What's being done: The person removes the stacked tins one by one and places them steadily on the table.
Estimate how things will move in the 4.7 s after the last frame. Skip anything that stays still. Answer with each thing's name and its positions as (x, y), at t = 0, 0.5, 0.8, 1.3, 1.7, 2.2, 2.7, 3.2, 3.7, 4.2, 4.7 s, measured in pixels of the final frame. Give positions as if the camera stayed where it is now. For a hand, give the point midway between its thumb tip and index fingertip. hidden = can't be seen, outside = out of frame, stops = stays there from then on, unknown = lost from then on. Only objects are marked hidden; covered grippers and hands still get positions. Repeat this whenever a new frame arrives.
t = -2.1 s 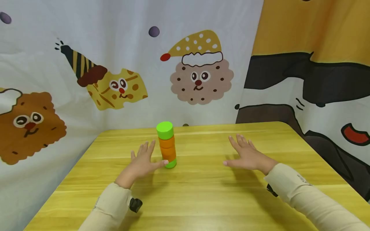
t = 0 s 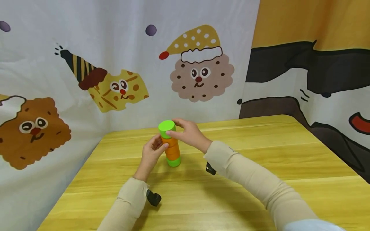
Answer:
green round tin: (167, 129) (167, 129) (167, 129) (168, 129) (173, 124) (185, 130) (190, 143) (191, 153) (192, 156) stops
right hand: (169, 126) (168, 126) (168, 126) (169, 127) (174, 123) (187, 129) (190, 143) (190, 151) (191, 155) (194, 156) (194, 158)

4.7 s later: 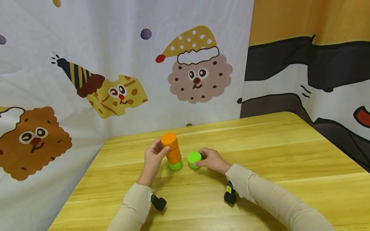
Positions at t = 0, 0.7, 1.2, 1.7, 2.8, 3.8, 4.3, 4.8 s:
orange round tin: (169, 141) (169, 141) (170, 141) (170, 141) (191, 141) (208, 151) (210, 155) (211, 157)
right hand: (195, 160) (186, 142) (171, 139) (169, 140) (191, 141) (209, 151) (212, 156) (212, 157)

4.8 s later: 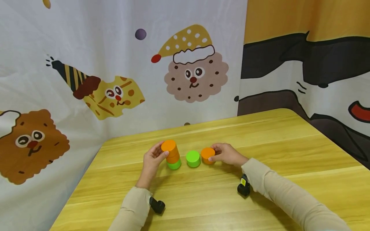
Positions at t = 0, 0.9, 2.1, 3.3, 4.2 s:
orange round tin: (169, 148) (169, 148) (169, 148) (172, 146) (193, 144)
right hand: (210, 156) (205, 146) (169, 147) (172, 146) (193, 144)

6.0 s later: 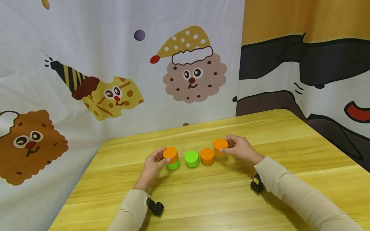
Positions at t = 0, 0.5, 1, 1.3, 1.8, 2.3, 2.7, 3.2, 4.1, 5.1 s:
orange round tin: (171, 155) (171, 155) (171, 155) (171, 155) (171, 155) (171, 155) (171, 154) (171, 154) (173, 151) (197, 145)
right hand: (223, 147) (225, 151) (225, 153) (226, 154) (218, 144) (184, 149) (172, 152) (170, 154) (171, 151) (196, 144)

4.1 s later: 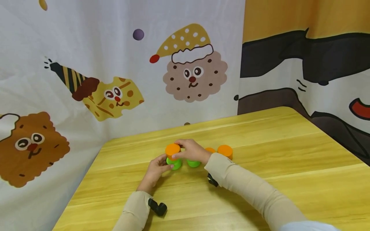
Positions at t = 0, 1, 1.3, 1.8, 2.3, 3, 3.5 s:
orange round tin: (173, 151) (198, 145) (207, 143) (221, 143) (233, 143) (241, 149) (242, 151)
right hand: (172, 151) (197, 144) (207, 142) (222, 141) (234, 142) (242, 149) (243, 151)

